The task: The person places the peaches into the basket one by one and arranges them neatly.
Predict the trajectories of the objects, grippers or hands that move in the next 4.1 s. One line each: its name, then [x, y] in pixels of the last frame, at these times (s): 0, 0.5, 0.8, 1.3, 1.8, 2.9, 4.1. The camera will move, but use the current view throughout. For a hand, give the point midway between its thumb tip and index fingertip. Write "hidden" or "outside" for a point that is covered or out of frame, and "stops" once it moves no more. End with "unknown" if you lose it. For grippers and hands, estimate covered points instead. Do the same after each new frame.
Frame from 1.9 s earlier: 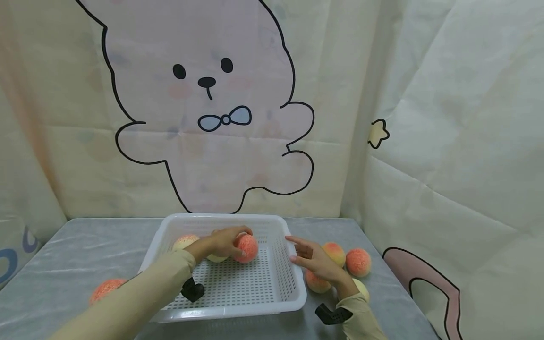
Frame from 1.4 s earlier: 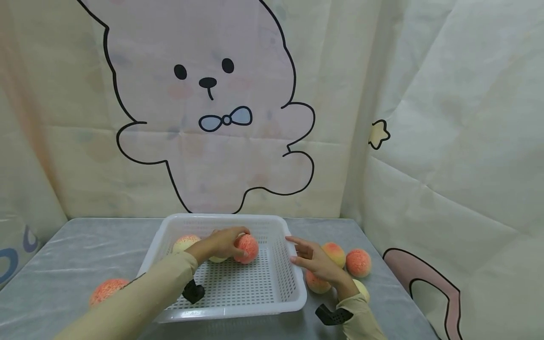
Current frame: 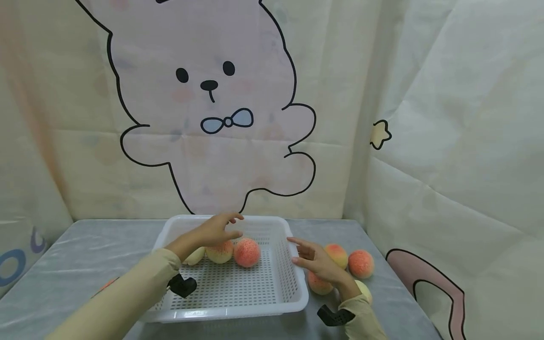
large oval speckled peach: [109, 284] [109, 284] [109, 284] [109, 284] [109, 284] [109, 284] [115, 273]
left hand: [246, 227] [233, 212] [216, 209] [180, 213] [129, 223] [113, 272] [113, 265]

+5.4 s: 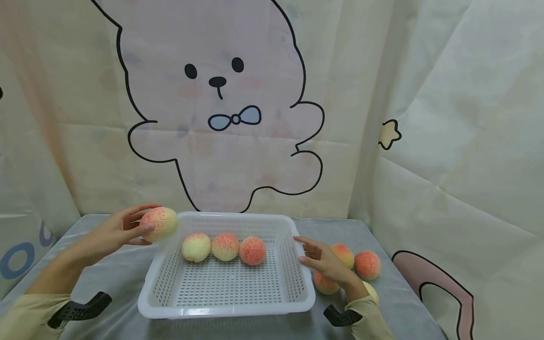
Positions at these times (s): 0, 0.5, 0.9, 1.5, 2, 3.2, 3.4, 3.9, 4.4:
large oval speckled peach: [159, 225] [179, 226] [188, 233] [195, 244] [193, 251] [189, 268] [190, 270] [197, 272] [199, 271]
left hand: [159, 219] [185, 220] [195, 227] [201, 238] [201, 250] [195, 268] [195, 270] [196, 268] [198, 252]

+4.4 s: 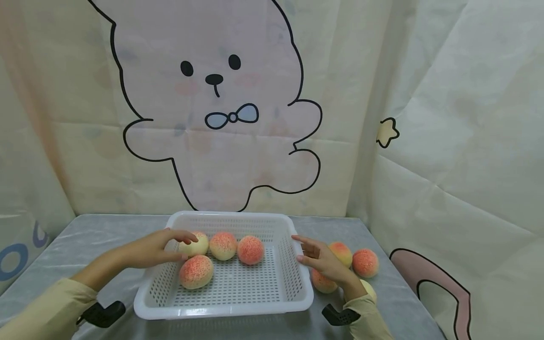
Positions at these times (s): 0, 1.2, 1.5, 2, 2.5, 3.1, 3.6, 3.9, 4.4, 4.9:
round pink and yellow peach: [324, 281] [324, 281] [324, 281] [324, 281] [324, 281] [324, 281] [324, 281] [325, 276] [326, 269] [325, 250]
left hand: [195, 252] [167, 239] [168, 244] stops
right hand: [298, 248] [298, 248] [298, 248] [301, 246] [321, 236] [328, 262] [327, 268] [324, 272] [325, 266] [327, 247]

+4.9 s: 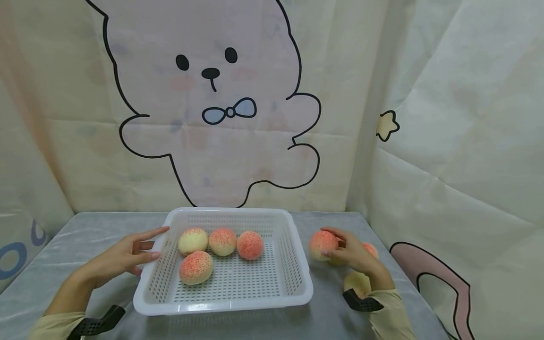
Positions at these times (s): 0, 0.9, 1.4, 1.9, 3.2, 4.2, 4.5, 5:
round pink and yellow peach: [324, 246] [318, 235] [309, 227] [290, 231] [276, 244] [275, 250] [275, 253] [273, 254]
right hand: [326, 242] [320, 231] [312, 224] [291, 229] [275, 245] [277, 249] [279, 254] [276, 255]

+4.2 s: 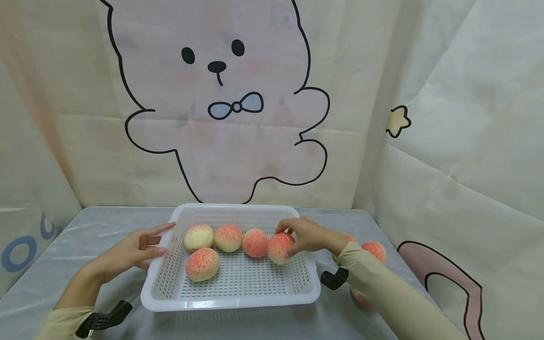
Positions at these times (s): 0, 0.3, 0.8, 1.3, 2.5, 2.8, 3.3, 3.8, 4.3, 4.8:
right hand: [283, 248] [285, 252] [281, 254] [278, 251] [281, 234] [290, 229] [321, 224] [357, 230] [379, 246] [377, 253]

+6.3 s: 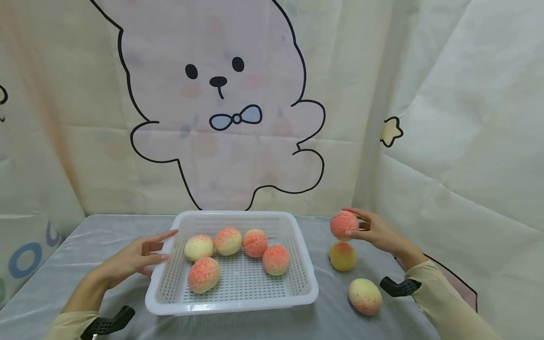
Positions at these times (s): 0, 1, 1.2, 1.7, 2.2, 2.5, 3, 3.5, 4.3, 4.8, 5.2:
round red-pink peach: [344, 226] [291, 225] [278, 221] [255, 224] [235, 245] [233, 256] [233, 263] [228, 270] stops
right hand: [348, 222] [292, 222] [281, 218] [257, 223] [237, 244] [235, 255] [237, 265] [228, 270] [224, 273] [224, 266] [232, 251]

